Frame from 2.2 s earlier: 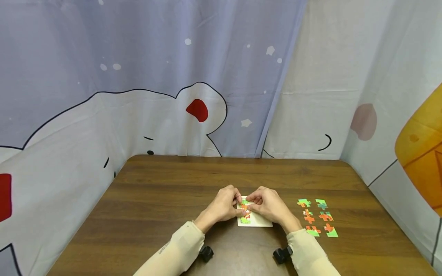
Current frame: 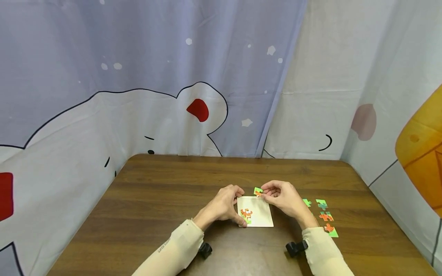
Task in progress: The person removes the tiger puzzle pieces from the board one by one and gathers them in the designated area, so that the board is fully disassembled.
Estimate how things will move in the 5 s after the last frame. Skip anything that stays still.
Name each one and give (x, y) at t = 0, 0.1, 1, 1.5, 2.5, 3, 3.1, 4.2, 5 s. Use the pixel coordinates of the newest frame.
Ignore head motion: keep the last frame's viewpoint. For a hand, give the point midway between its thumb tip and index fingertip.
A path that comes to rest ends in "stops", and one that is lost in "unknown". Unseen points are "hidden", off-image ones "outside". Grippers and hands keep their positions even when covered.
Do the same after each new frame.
green and orange corner puzzle piece: (258, 192) (261, 191) (291, 190) (292, 195) (287, 203) stops
right hand: (259, 192) (261, 192) (291, 191) (292, 195) (286, 202) (288, 199) (287, 196) (258, 195) (248, 207)

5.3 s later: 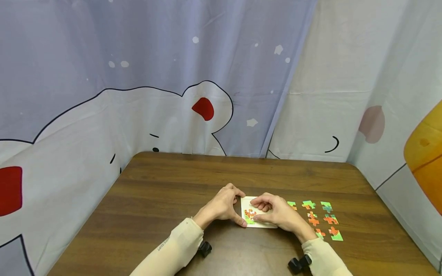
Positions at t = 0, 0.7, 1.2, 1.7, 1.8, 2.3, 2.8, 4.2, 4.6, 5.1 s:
orange and white edge puzzle piece: (249, 212) (249, 212) (249, 212) (251, 209) (253, 207) (257, 202) (277, 193) (296, 211) (294, 215) (295, 217)
right hand: (250, 210) (249, 213) (249, 212) (251, 209) (252, 208) (256, 202) (276, 194) (295, 211) (292, 215) (293, 215)

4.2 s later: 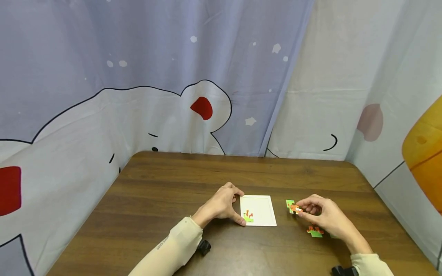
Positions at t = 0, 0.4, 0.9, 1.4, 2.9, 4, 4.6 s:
right hand: (293, 209) (291, 213) (291, 213) (292, 212) (286, 191) (260, 194) (253, 201)

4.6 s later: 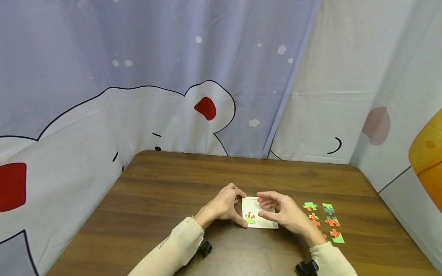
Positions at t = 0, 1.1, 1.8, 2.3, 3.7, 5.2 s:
green corner puzzle piece with tiger paw: (251, 219) (251, 219) (250, 219) (250, 218) (253, 214) (293, 199)
right hand: (255, 203) (247, 215) (246, 218) (247, 218) (250, 211) (289, 197)

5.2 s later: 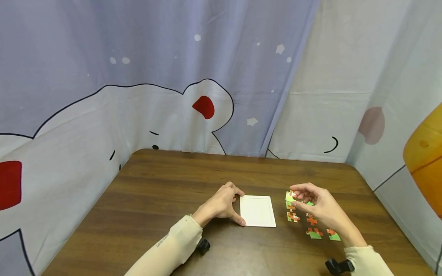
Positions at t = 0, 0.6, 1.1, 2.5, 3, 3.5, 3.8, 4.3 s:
green corner puzzle piece with tiger paw: (291, 197) (294, 215) (297, 225) (296, 229) stops
right hand: (287, 196) (292, 214) (292, 223) (292, 217) (276, 197) (259, 183) stops

